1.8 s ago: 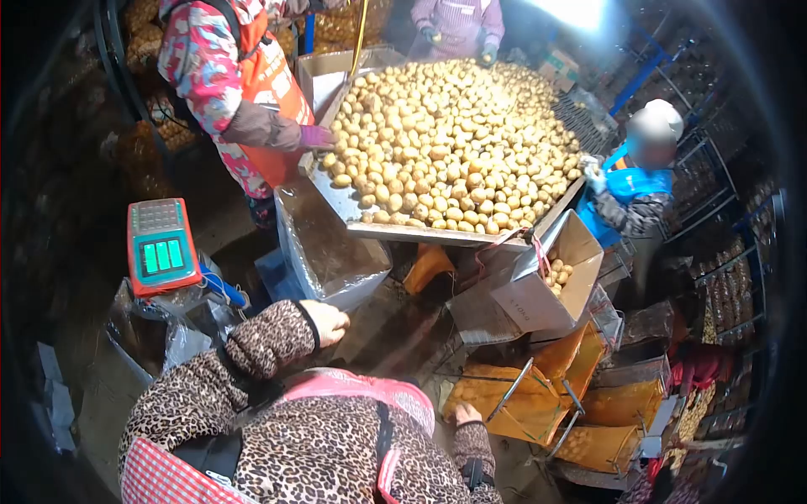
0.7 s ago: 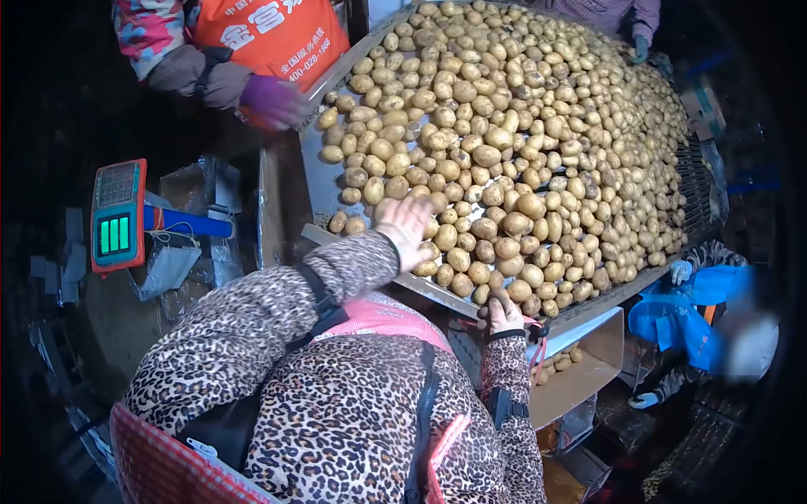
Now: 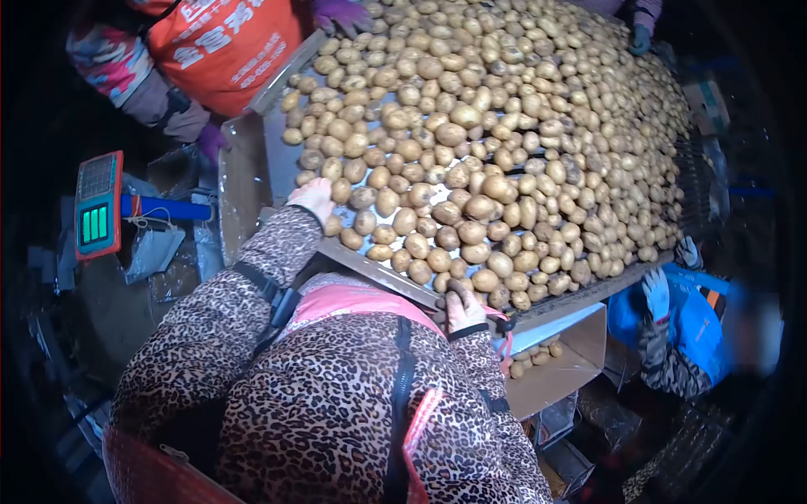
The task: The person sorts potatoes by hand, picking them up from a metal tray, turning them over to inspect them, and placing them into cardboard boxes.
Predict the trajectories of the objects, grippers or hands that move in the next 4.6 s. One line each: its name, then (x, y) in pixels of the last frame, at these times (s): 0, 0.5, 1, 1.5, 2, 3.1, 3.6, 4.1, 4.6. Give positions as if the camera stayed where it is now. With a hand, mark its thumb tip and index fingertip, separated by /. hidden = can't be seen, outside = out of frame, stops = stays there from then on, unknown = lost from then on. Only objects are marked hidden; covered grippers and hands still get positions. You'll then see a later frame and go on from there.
left hand: (332, 207)/(326, 188) (332, 198)/(322, 180) (326, 188)/(325, 178) (282, 280)/(279, 265) (293, 202)/(285, 194) (335, 241)/(316, 198) (391, 264)/(405, 224) (350, 276)/(366, 252) (352, 272)/(366, 253)
right hand: (451, 291)/(449, 281) (449, 292)/(446, 281) (446, 294)/(447, 281) (448, 295)/(448, 281) (447, 294)/(444, 283) (457, 294)/(453, 283) (461, 298)/(463, 283) (444, 231)/(462, 195) (487, 215)/(510, 184)

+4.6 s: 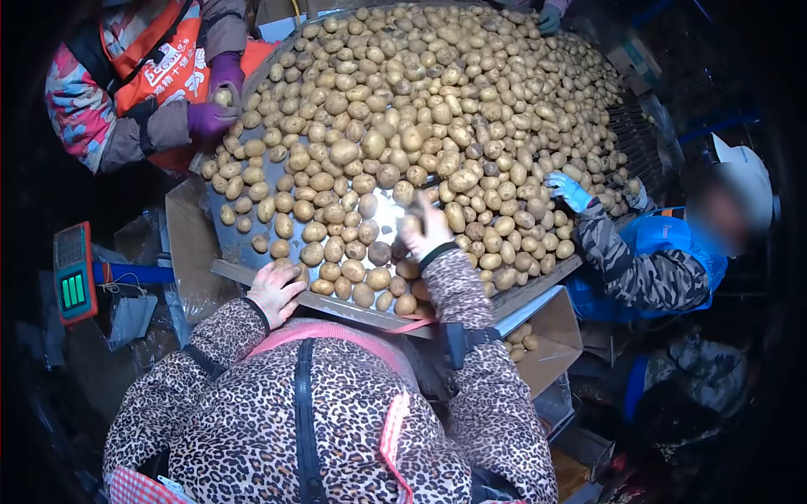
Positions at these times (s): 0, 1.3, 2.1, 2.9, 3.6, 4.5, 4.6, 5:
handful of yellow potatoes: (411, 228) (418, 351) hidden hidden hidden hidden hidden hidden
small round potato: hidden hidden (495, 187) (413, 254) (419, 266) hidden hidden hidden
round brownish potato: hidden hidden hidden hidden hidden (449, 153) (424, 166) (392, 248)
left hand: (295, 305)/(303, 285) (430, 318)/(436, 313) (365, 261)/(371, 254) (420, 273)/(418, 231) (397, 278)/(422, 248) (374, 233)/(380, 210) (385, 219)/(385, 184) (389, 263)/(395, 226)
right hand: (405, 227)/(423, 192) (444, 334)/(421, 319) (497, 193)/(503, 184) (438, 232)/(396, 246) (440, 241)/(400, 250) (446, 149)/(456, 150) (434, 149)/(418, 157) (420, 220)/(373, 232)

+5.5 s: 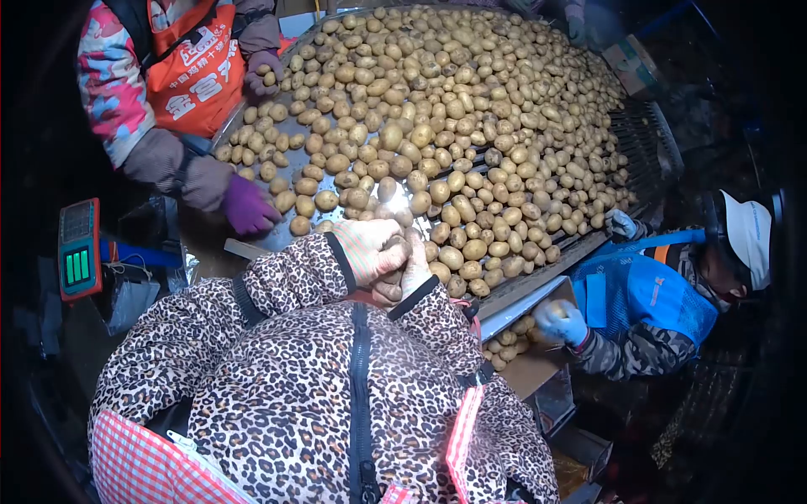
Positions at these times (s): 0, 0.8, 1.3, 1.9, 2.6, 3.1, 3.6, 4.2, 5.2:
round brownish potato: (396, 247) (406, 223) hidden hidden hidden hidden hidden hidden hidden
round brown potato: hidden hidden hidden (449, 197) (414, 273) hidden hidden hidden hidden
round spotted potato: hidden hidden hidden hidden hidden (438, 264) (428, 285) (457, 293) (427, 260)
left hand: (401, 252)/(389, 250) (411, 234)/(404, 211) (393, 204)/(392, 171) (441, 218)/(442, 165) (423, 289)/(425, 268) (417, 245)/(430, 224) (436, 301)/(427, 285) (419, 264)/(426, 248) (402, 256)/(409, 241)
right hand: (409, 223)/(380, 242) (424, 222)/(384, 233) (479, 161)/(491, 151) (468, 178)/(441, 176) (432, 249)/(396, 253) (465, 258)/(429, 248) (448, 263)/(415, 262) (492, 273)/(439, 271) (419, 268)/(438, 245)

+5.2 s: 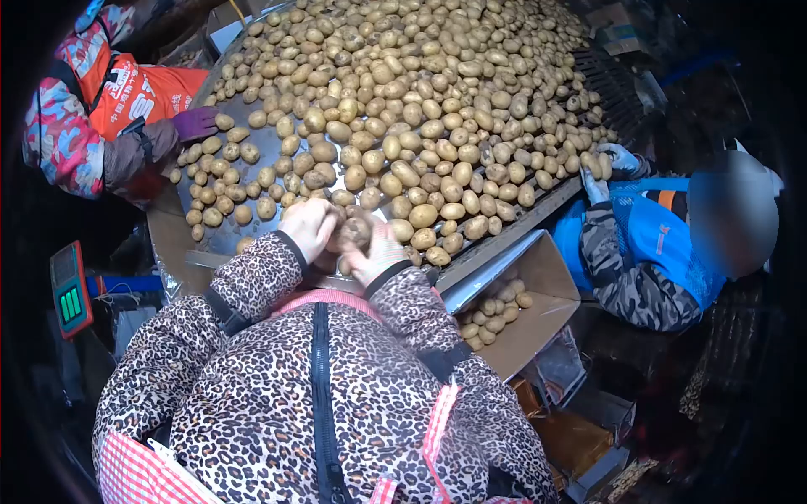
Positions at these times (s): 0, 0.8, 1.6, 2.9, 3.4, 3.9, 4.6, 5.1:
blemished yellow potato: hidden hidden hidden (309, 151) (397, 262) (378, 261) (377, 237) (414, 381)
small yellow potato: hidden hidden hidden hidden hidden (318, 127) (383, 197) (430, 352)
left hand: (334, 233)/(338, 218) (236, 197)/(235, 167) (253, 248)/(250, 215) (251, 242)/(248, 216) (367, 158)/(383, 131) (313, 125)/(317, 116) (369, 210)/(402, 190) (423, 358)/(453, 336)
right hand: (345, 242)/(367, 216) (405, 248)/(418, 200) (315, 159)/(336, 128) (311, 149)/(313, 130) (420, 232)/(396, 235) (392, 229)/(375, 238) (402, 198)/(379, 185) (439, 365)/(436, 339)

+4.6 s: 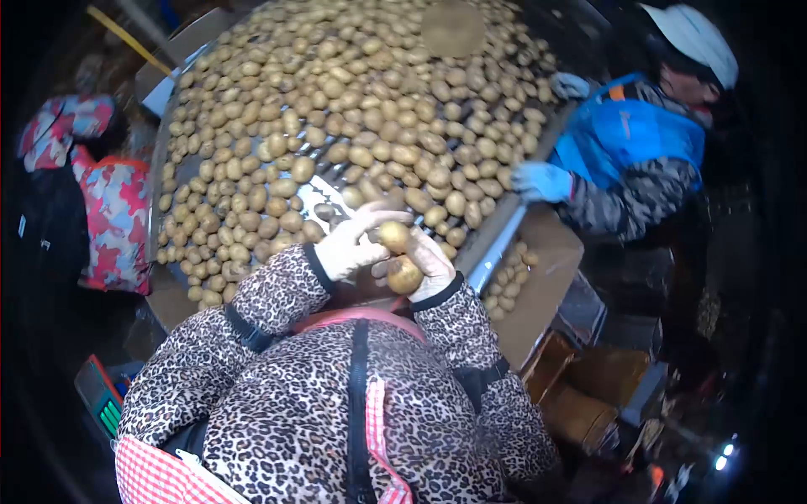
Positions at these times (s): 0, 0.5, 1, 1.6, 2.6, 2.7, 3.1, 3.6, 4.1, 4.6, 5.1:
blemished yellow potato: (403, 276) (465, 377) (503, 420) hidden hidden hidden hidden hidden hidden hidden hidden
small yellow potato: (395, 236) (471, 349) hidden hidden hidden hidden hidden hidden hidden hidden hidden
oblong yellow potato: hidden hidden hidden hidden hidden (340, 202) (400, 250) (430, 268) (469, 276) (539, 354) hidden
long yellow potato: hidden hidden hidden hidden hidden hidden (285, 120) (315, 130) (468, 246) (554, 342) hidden
left hand: (388, 256)/(406, 218) (470, 359)/(487, 329) (461, 333)/(473, 318) (370, 288)/(377, 271) (294, 291)/(298, 273) (290, 278)/(293, 257) (288, 130)/(281, 114) (317, 144)/(314, 120) (417, 186)/(421, 178) (387, 268)/(400, 255) (365, 258)/(378, 242)
right hand: (418, 236)/(385, 222) (483, 358)/(473, 335) (506, 417)/(506, 413) (500, 234)/(508, 210) (340, 203)/(341, 184) (339, 208)/(337, 182) (408, 221)/(393, 227) (440, 235)/(423, 221) (501, 245)/(454, 239) (569, 350)/(553, 337) (499, 220)/(508, 209)

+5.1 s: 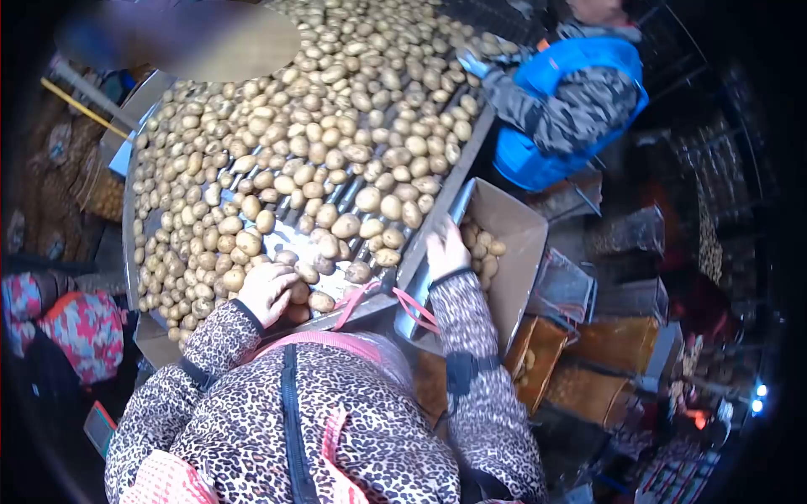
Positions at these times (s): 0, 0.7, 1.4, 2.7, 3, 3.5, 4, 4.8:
left hand: (287, 296)/(296, 279) (237, 314)/(238, 300) (262, 298)/(266, 285) (219, 355)/(213, 344) (220, 351)/(215, 340) (222, 289)/(209, 266) (235, 346)/(220, 323) (205, 327)/(193, 310)
right hand: (432, 231)/(446, 214) (344, 172)/(346, 151) (493, 256)/(482, 254) (311, 293)/(305, 277) (301, 280)/(291, 256) (311, 313)/(294, 291) (312, 309)/(297, 281) (313, 307)/(297, 280)

